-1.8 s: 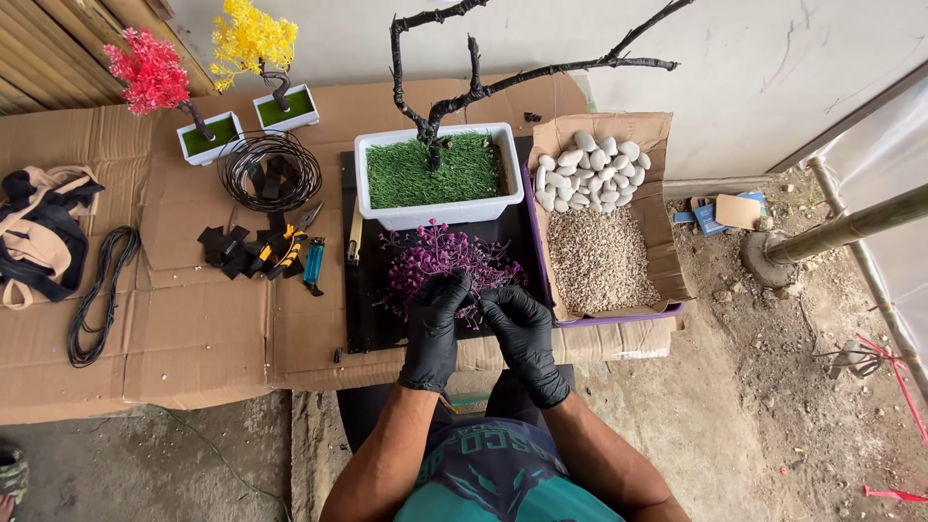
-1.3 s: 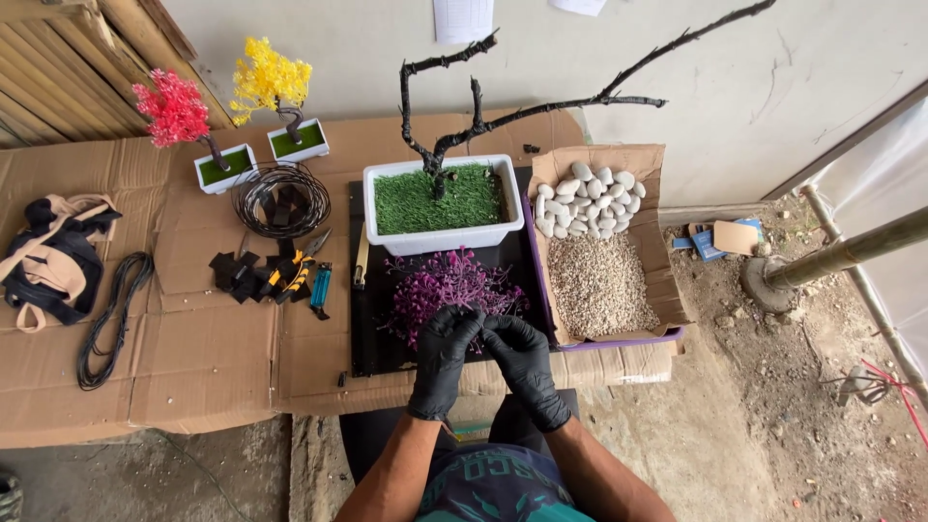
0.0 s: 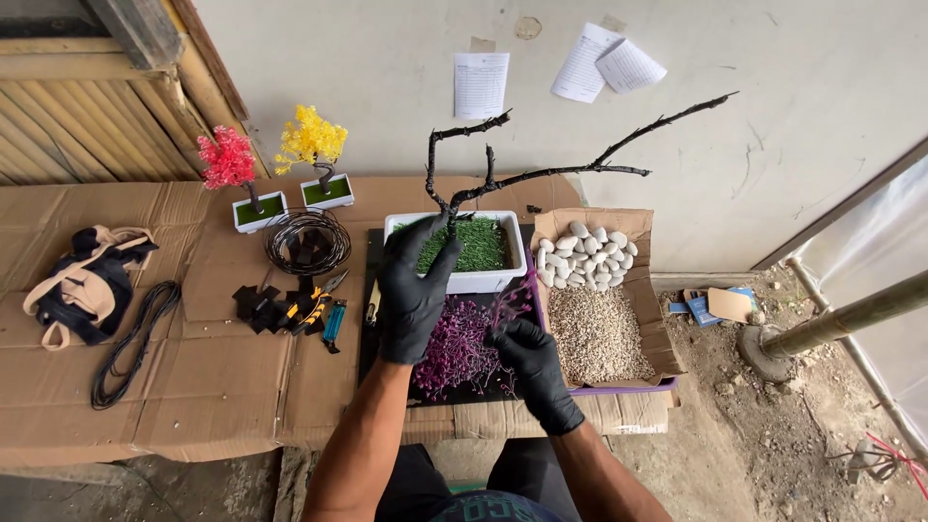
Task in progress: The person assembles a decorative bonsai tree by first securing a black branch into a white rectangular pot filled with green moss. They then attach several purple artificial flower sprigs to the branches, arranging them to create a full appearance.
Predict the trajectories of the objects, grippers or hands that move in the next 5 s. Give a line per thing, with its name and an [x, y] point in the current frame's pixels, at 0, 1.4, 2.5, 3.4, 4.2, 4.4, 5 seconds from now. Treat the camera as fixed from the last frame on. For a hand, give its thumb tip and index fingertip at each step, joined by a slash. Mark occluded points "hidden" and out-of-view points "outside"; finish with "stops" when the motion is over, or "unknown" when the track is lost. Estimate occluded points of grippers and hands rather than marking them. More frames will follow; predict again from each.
purple flower sprig: [508, 304] [532, 176] [508, 198] [523, 209] [518, 205] [519, 208] [510, 199]
left hand: [464, 244]/[446, 218] [487, 224]/[478, 213] [487, 225]/[478, 220] [487, 221]/[477, 218] [488, 221]/[482, 216] [488, 219]/[479, 216] [487, 214]/[473, 210]
right hand: [487, 336]/[492, 337] [481, 212]/[486, 217] [483, 213]/[484, 218] [479, 217]/[486, 210] [476, 212]/[483, 191] [475, 207]/[482, 184] [490, 195]/[491, 180]

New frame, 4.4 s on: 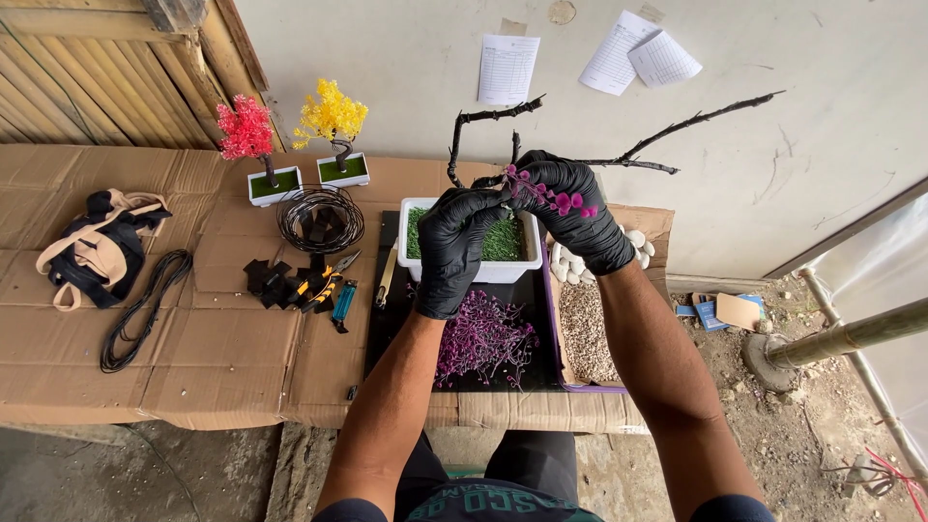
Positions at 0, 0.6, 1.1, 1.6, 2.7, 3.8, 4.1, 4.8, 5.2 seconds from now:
purple flower sprig: [548, 194] [536, 183] [535, 185] [537, 180] [550, 196] [543, 216] [519, 181] [511, 178] [537, 176]
left hand: [515, 204]/[507, 200] [515, 198]/[500, 193] [515, 203]/[501, 199] [508, 202]/[498, 188] [514, 203]/[504, 194] [502, 187]/[524, 179] [505, 185]/[510, 163] [491, 173]/[488, 153] [486, 192]/[480, 173]
right hand: [501, 190]/[510, 167] [516, 179]/[518, 163] [510, 200]/[519, 184] [498, 207]/[512, 186] [498, 197]/[508, 178] [479, 211]/[493, 194] [475, 206]/[492, 198] [479, 207]/[494, 200] [490, 210]/[505, 197]

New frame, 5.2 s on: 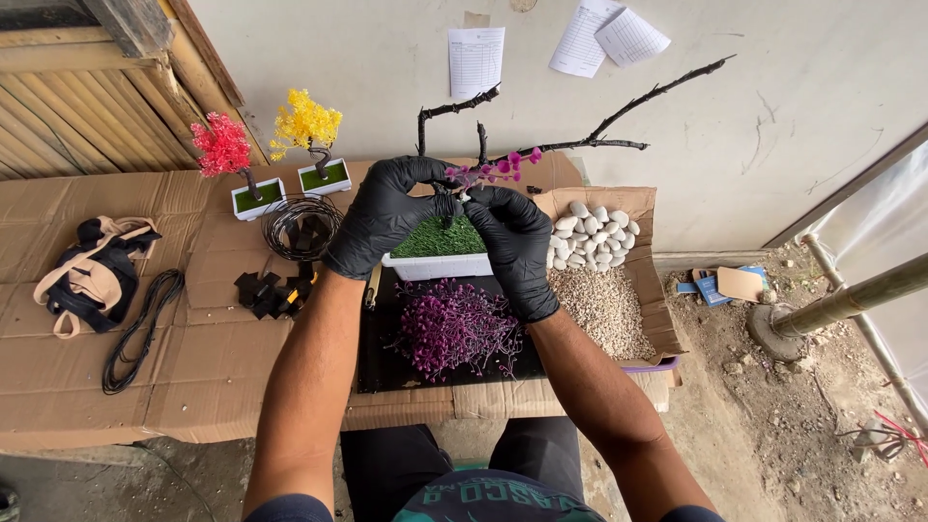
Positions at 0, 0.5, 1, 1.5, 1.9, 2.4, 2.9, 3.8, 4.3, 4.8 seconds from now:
purple flower sprig: [493, 168] [501, 165] [512, 198] [518, 201] [505, 206] [503, 196] [504, 188] stops
left hand: [450, 189]/[445, 171] [462, 202]/[456, 187] [447, 184]/[469, 194] [476, 186]/[468, 187] [478, 198]/[463, 192] [469, 204]/[461, 184] [384, 323]/[377, 307] [352, 348]/[371, 363] stops
right hand: [458, 206]/[472, 192] [445, 191]/[466, 194] [458, 194]/[470, 200] [459, 192]/[472, 187] [468, 203]/[481, 199] [453, 204]/[475, 203] [519, 374]/[520, 378] [587, 490]/[590, 500] unknown

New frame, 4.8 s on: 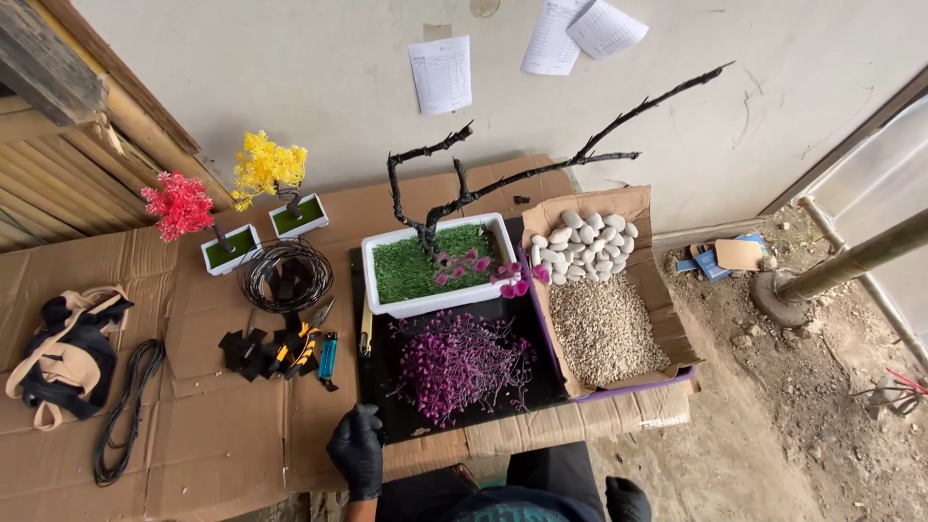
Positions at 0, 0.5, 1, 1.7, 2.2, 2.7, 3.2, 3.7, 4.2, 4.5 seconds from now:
left hand: [356, 407]/[375, 410] [363, 406]/[377, 405] [369, 410]/[370, 408] [386, 307]/[363, 297] [390, 296]/[371, 288] [390, 297]/[376, 289] [412, 301]/[399, 296] [383, 278]/[380, 288] [409, 226]/[405, 233] [429, 213]/[420, 231]
right hand: [609, 474]/[611, 481] [558, 451]/[560, 453] [501, 392]/[499, 372] [509, 246]/[517, 243] [506, 268]/[506, 266] [511, 253]/[512, 262] [509, 235]/[509, 230] [491, 292]/[494, 290] [475, 272]/[508, 267] [471, 267]/[513, 257]

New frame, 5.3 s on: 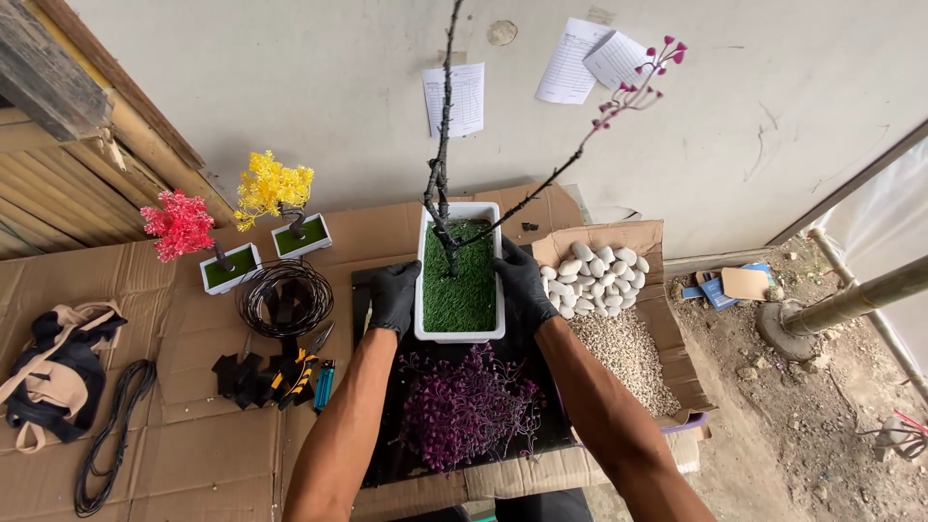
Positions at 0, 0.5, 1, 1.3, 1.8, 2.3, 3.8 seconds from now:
white pot with moss and black branch tree: [458, 273] [451, 283] stops
left hand: [423, 258]/[421, 260] [419, 263]/[418, 262] [388, 301]/[380, 290] [479, 445]/[438, 384] [466, 439]/[444, 380] [451, 443]/[430, 387] [429, 402]/[429, 394]
right hand: [481, 260]/[493, 234] [477, 273]/[494, 250] [491, 324]/[504, 308] [486, 421]/[495, 382] [469, 373]/[476, 349] [461, 361]/[465, 345] [514, 378]/[513, 368]

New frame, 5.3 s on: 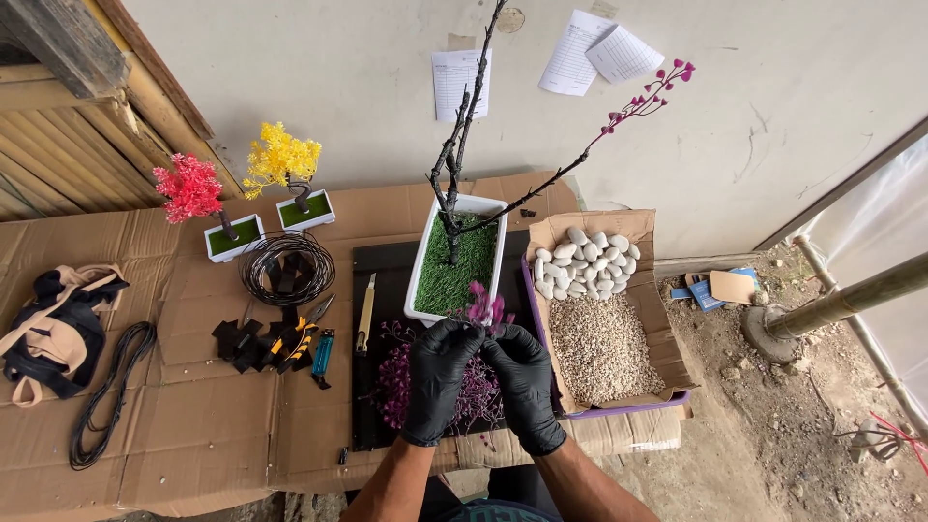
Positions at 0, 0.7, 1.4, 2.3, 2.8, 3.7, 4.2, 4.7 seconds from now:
purple flower sprig: [486, 307] [499, 301] [497, 294] [508, 297] [517, 306] [556, 257] [552, 255] [525, 113]
left hand: [481, 332]/[479, 320] [491, 334]/[479, 312] [489, 350]/[485, 320] [497, 310]/[491, 317] [510, 324]/[512, 324] [565, 286]/[558, 274] [561, 286]/[561, 278] [549, 167]/[545, 158]
right hand: [481, 341]/[487, 334] [488, 327]/[492, 325] [509, 321]/[517, 317] [517, 284]/[514, 284] [524, 305]/[520, 303] [556, 276]/[564, 276] [557, 274]/[566, 271] [569, 178]/[565, 167]

